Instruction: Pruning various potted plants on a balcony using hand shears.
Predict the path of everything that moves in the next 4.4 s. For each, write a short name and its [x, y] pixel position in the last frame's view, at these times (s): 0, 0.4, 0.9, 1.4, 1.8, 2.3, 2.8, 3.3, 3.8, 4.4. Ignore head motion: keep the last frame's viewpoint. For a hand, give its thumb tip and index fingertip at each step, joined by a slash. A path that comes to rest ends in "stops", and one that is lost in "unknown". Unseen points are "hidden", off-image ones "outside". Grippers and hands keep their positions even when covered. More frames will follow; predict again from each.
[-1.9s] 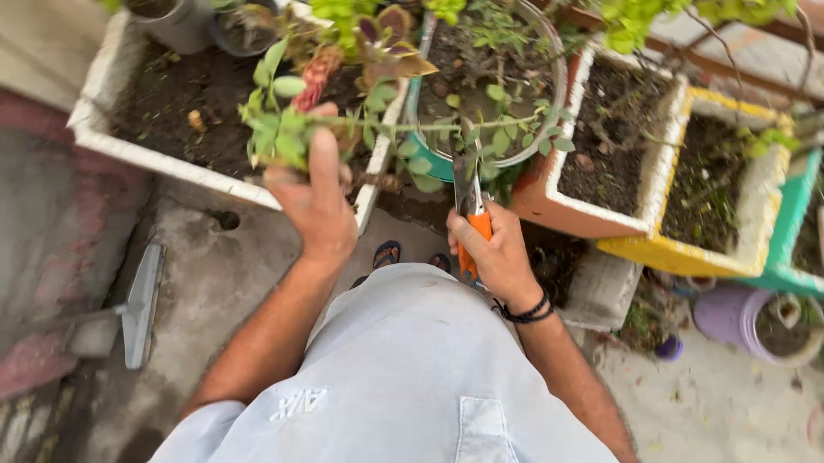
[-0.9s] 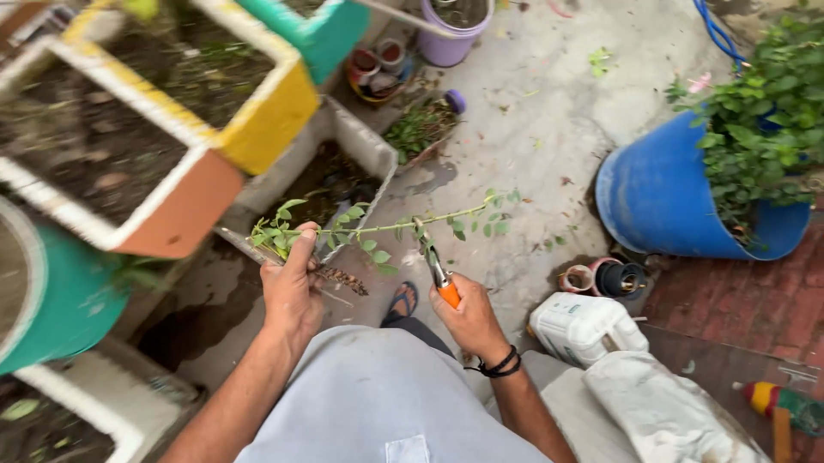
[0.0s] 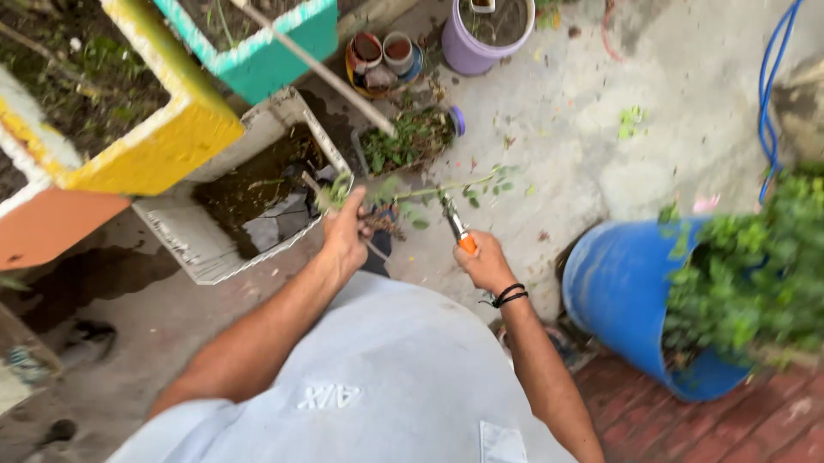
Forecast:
orange-handled pruning shears: [460, 230] [463, 170] [443, 131] [483, 143] [504, 166] [464, 142] [449, 181] [410, 307] [306, 385] outside
long leafy stem cutting with dry twigs: [393, 199] [397, 151] [385, 109] [383, 113] [405, 116] hidden hidden hidden hidden hidden
left hand: [362, 192]/[358, 199] [374, 150]/[372, 155] [388, 107]/[384, 114] [395, 106]/[384, 115] [394, 127]/[383, 129] [435, 174]/[435, 187] [430, 185]/[423, 169] [395, 323]/[383, 311] [269, 435]/[269, 416] outside
right hand: [457, 248]/[463, 255] [464, 184]/[474, 188] [448, 145]/[452, 144] [488, 156]/[493, 155] [508, 181]/[514, 182] [469, 166]/[467, 165] [469, 201]/[457, 199] [439, 311]/[434, 293] [345, 358]/[341, 349] [230, 461]/[230, 443]

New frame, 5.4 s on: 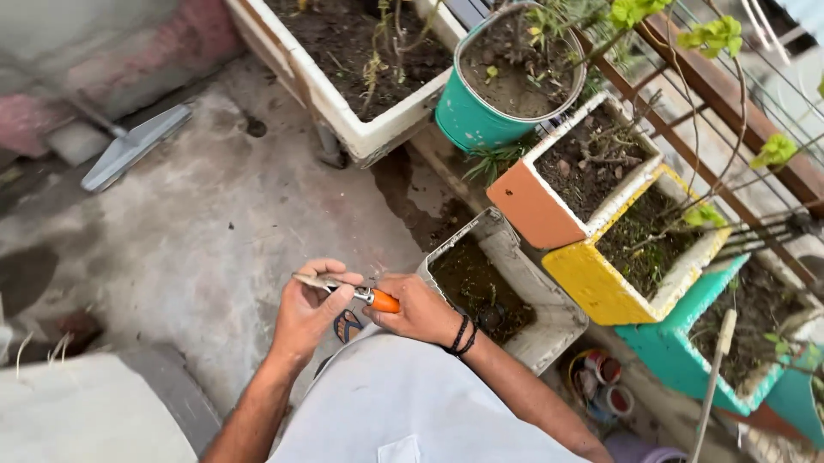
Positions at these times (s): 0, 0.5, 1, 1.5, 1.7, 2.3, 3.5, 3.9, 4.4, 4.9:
orange-handled pruning shears: [360, 293] [370, 187] [457, 162] [544, 125] [565, 115] [563, 82] [542, 57] [537, 67] [544, 99] [545, 98]
small bunch of green leaf sprigs: hidden hidden hidden hidden outside outside outside outside outside [544, 14]
left hand: [350, 292]/[345, 272] [363, 175]/[353, 157] [457, 136]/[455, 129] [554, 41]/[541, 45] [564, 42]/[549, 54] [559, 14]/[549, 26] [544, 11]/[535, 23] [538, 9]/[533, 23] [542, 12]/[536, 24] [538, 24]/[535, 37]
right hand: [368, 316]/[387, 307] [373, 209]/[392, 207] [446, 182]/[454, 188] [522, 140]/[520, 143] [554, 128]/[545, 127] [557, 98]/[551, 103] [538, 73]/[529, 73] [531, 90]/[525, 89] [537, 122]/[536, 123] [536, 108]/[532, 112]

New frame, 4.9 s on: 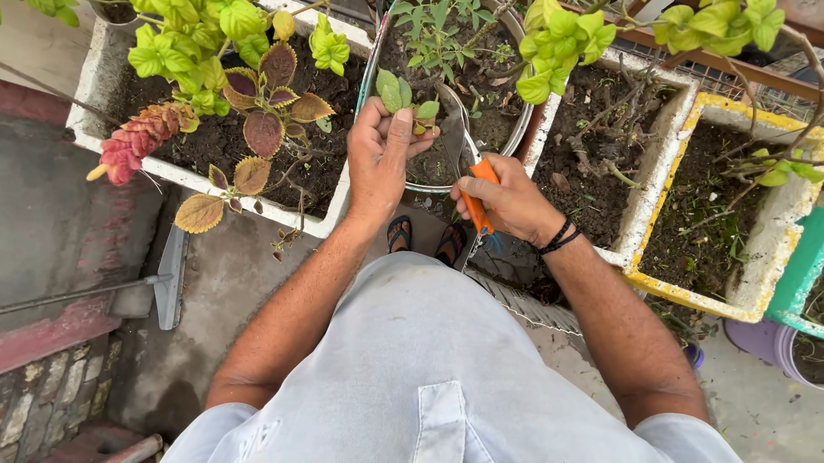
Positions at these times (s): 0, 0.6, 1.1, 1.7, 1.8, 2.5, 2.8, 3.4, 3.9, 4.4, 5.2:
orange-handled pruning shears: [467, 157] [467, 213] [478, 199] [453, 164] [449, 167] [453, 186] [421, 158] [416, 162] [426, 167] [393, 157] [373, 123]
small bunch of green leaf sprigs: [403, 100] [356, 117] [387, 146] [383, 67] [371, 30] outside [316, 49] [319, 88] outside [271, 67] [274, 90]
left hand: [404, 111]/[411, 115] [363, 129]/[369, 128] [389, 154]/[395, 135] [387, 14]/[390, 48] [400, 4]/[393, 39] outside [346, 22]/[348, 20] [356, 60]/[354, 60] outside [293, 35]/[300, 52] [297, 73]/[304, 83]
right hand: [463, 181]/[461, 180] [472, 241]/[478, 222] [479, 244]/[472, 230] [442, 220]/[443, 201] [434, 226]/[440, 202] [440, 237]/[433, 207] [422, 204]/[410, 181] [415, 220]/[406, 190] [423, 225]/[416, 190] [393, 203]/[384, 186] [379, 166]/[368, 150]

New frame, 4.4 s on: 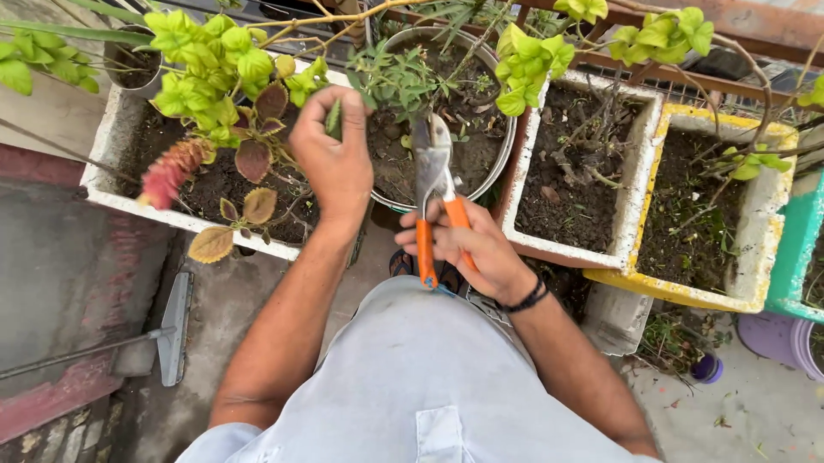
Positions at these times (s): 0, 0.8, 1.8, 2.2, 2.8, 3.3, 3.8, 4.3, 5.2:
orange-handled pruning shears: [435, 190] [415, 162] [425, 168] [428, 179] [428, 180] [412, 159] [397, 141] [403, 143] [487, 207]
small bunch of green leaf sprigs: [335, 118] [337, 139] [383, 109] [396, 43] [395, 45] [333, 97] [324, 114] [323, 105] [378, 187]
left hand: [354, 91]/[356, 105] [356, 122]/[357, 131] [414, 93]/[407, 75] [432, 26]/outside [432, 24]/[426, 21] [358, 72]/[354, 74] [339, 94]/[338, 92] [334, 84]/[334, 83] [384, 173]/[381, 174]
right hand: [437, 232]/[428, 217] [422, 199]/[412, 186] [433, 216]/[419, 193] [433, 222]/[425, 207] [433, 226]/[424, 210] [428, 210]/[409, 185] [410, 180]/[395, 164] [407, 158]/[402, 163] [485, 247]/[480, 235]

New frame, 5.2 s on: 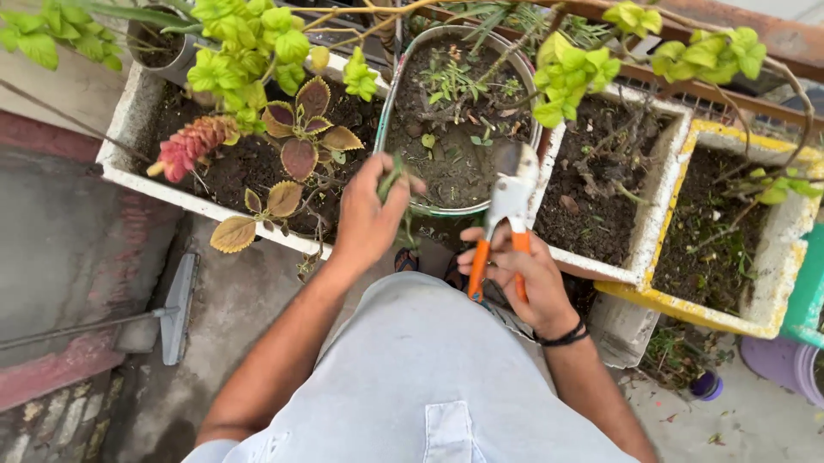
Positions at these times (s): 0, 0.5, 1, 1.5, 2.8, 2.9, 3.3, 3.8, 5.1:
orange-handled pruning shears: [506, 219] [443, 175] [433, 148] [436, 136] [518, 241] [519, 247] [519, 257] [502, 313] outside
small bunch of green leaf sprigs: [397, 193] [415, 79] [427, 58] [429, 64] [441, 223] [444, 225] [442, 235] [434, 263] [633, 458]
left hand: [404, 180]/[401, 180] [435, 80]/[408, 82] [443, 59]/[435, 50] [443, 69]/[425, 65] [421, 199]/[419, 206] [421, 206]/[424, 206] [426, 228]/[439, 223] [431, 247]/[432, 257] outside/[635, 461]
right hand: [501, 260]/[497, 247] [443, 219]/[436, 201] [439, 177]/[426, 164] [445, 153]/[433, 150] [512, 270]/[509, 256] [514, 281]/[506, 268] [507, 290]/[495, 279] [481, 339]/[476, 324] outside

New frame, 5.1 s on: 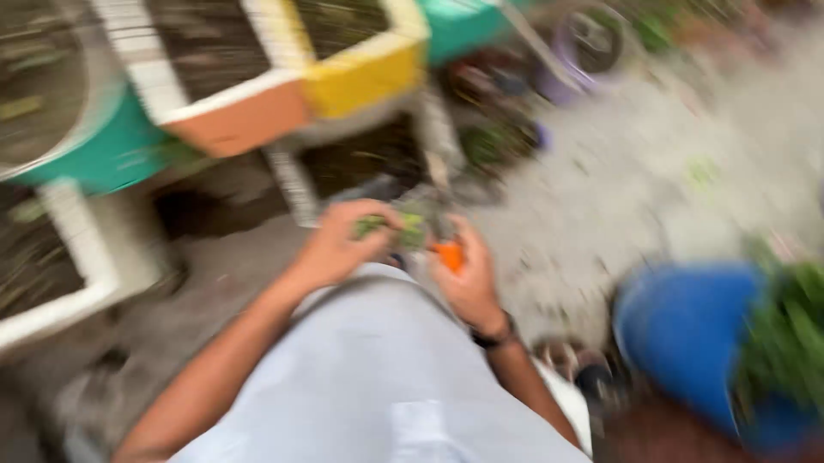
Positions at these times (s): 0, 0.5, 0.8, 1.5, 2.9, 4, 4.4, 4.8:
orange-handled pruning shears: [445, 239] [570, 271] [621, 246] [659, 135] [704, 59] [491, 229] [342, 358] [182, 451]
small bunch of green leaf sprigs: [390, 228] [523, 241] [572, 228] [613, 95] hidden hidden hidden hidden
left hand: [390, 235]/[398, 229] [509, 240]/[523, 246] [563, 228]/[581, 220] [616, 98]/[616, 89] [732, 44]/[710, 36] [499, 228]/[483, 219] [337, 368]/[332, 352] [165, 457]/[176, 441]
right hand: [431, 253]/[442, 222] [539, 283]/[552, 267] [593, 252]/[604, 240] [641, 148]/[651, 142] [708, 89]/[696, 55] [506, 227]/[494, 206] [375, 346]/[370, 337] [211, 431]/[207, 419]

